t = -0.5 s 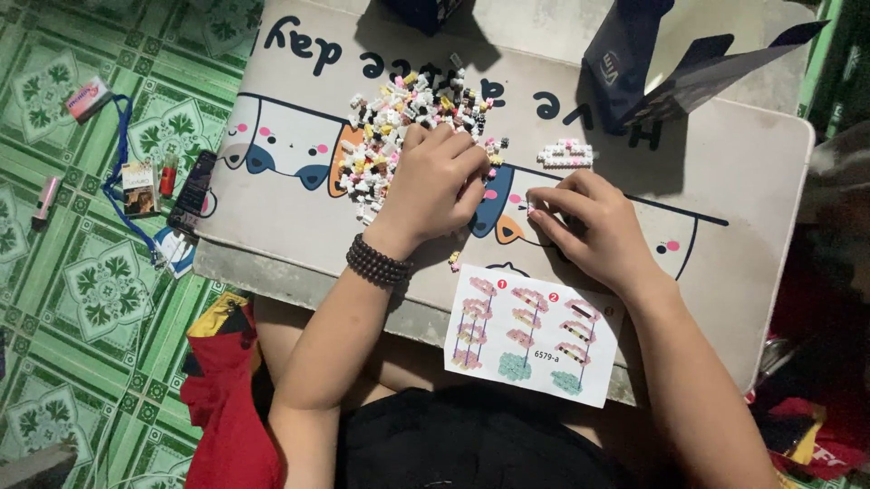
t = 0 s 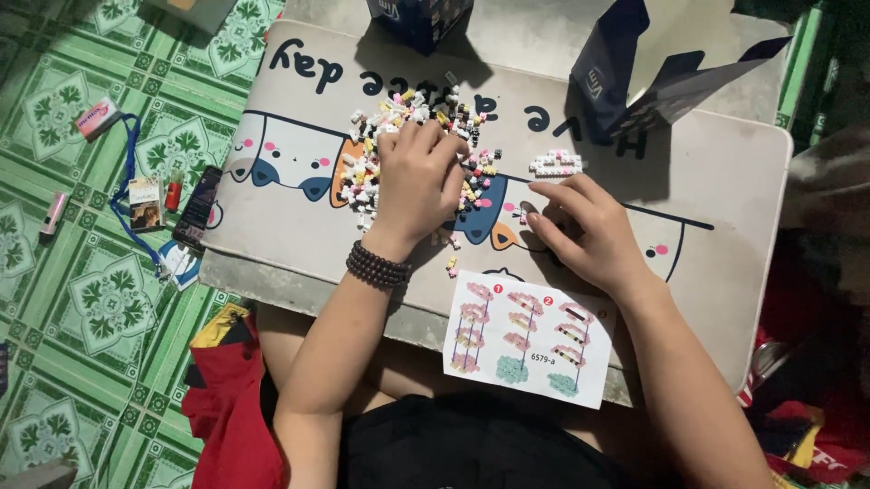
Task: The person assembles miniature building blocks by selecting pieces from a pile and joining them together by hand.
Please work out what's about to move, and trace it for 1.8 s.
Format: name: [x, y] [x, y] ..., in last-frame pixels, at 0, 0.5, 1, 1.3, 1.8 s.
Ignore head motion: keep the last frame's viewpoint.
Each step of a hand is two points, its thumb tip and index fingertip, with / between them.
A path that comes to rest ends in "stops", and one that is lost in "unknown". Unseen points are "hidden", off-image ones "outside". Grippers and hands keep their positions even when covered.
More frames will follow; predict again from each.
left hand: [454, 162]/[463, 157] [454, 188]/[460, 193] [436, 164]/[441, 179] [446, 182]/[439, 179] [512, 207]/[509, 200]
right hand: [530, 214]/[529, 184] [528, 219]/[524, 202] [528, 215]/[525, 194] stops

